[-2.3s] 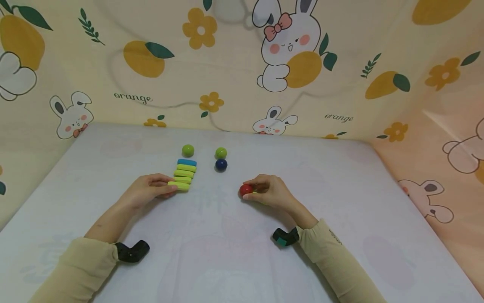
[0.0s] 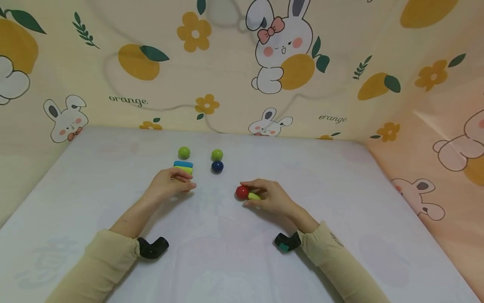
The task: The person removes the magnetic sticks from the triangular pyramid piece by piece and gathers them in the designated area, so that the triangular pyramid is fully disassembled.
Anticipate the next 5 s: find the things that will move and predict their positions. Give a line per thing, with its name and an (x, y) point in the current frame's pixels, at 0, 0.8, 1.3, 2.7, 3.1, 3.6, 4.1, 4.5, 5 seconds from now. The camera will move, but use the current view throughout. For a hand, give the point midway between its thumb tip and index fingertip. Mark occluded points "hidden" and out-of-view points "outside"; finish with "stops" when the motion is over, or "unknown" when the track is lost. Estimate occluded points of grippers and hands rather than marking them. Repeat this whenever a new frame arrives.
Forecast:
red magnetic ball: (242, 193) (241, 193) (234, 191) (228, 192) (229, 191) (229, 191) (224, 190) (224, 189) (226, 179)
yellow-green magnetic stick: (256, 197) (257, 197) (251, 194) (244, 194) (245, 194) (245, 194) (247, 196) (248, 195) (252, 196)
left hand: (197, 181) (211, 186) (218, 188) (233, 191) (233, 191) (233, 191) (229, 190) (230, 188) (230, 179)
right hand: (247, 194) (260, 198) (253, 195) (247, 195) (248, 195) (247, 196) (250, 197) (250, 197) (255, 197)

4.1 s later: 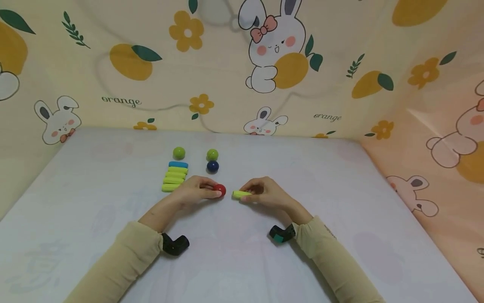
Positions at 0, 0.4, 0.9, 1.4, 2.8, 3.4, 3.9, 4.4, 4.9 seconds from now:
red magnetic ball: (219, 190) (220, 189) (221, 179) stops
yellow-green magnetic stick: (243, 195) (243, 195) (247, 196) (247, 195) (246, 196) (239, 195) (230, 197) stops
left hand: (224, 190) (225, 187) (225, 179) (228, 177) (216, 190) (214, 193) (216, 194) (218, 195) (222, 196)
right hand: (246, 196) (246, 196) (250, 197) (250, 197) (248, 197) (242, 196) (233, 198) (230, 197) (236, 195)

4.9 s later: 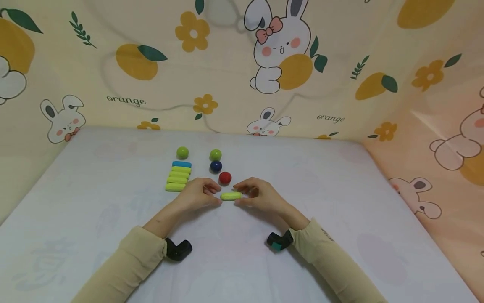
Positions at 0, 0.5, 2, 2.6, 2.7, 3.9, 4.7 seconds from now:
yellow-green magnetic stick: (231, 196) (231, 196) (215, 191) (199, 189) (196, 189) (178, 192) (176, 193)
left hand: (225, 197) (231, 196) (215, 191) (199, 188) (196, 188) (180, 192) (177, 193)
right hand: (240, 195) (252, 194) (255, 194) stops

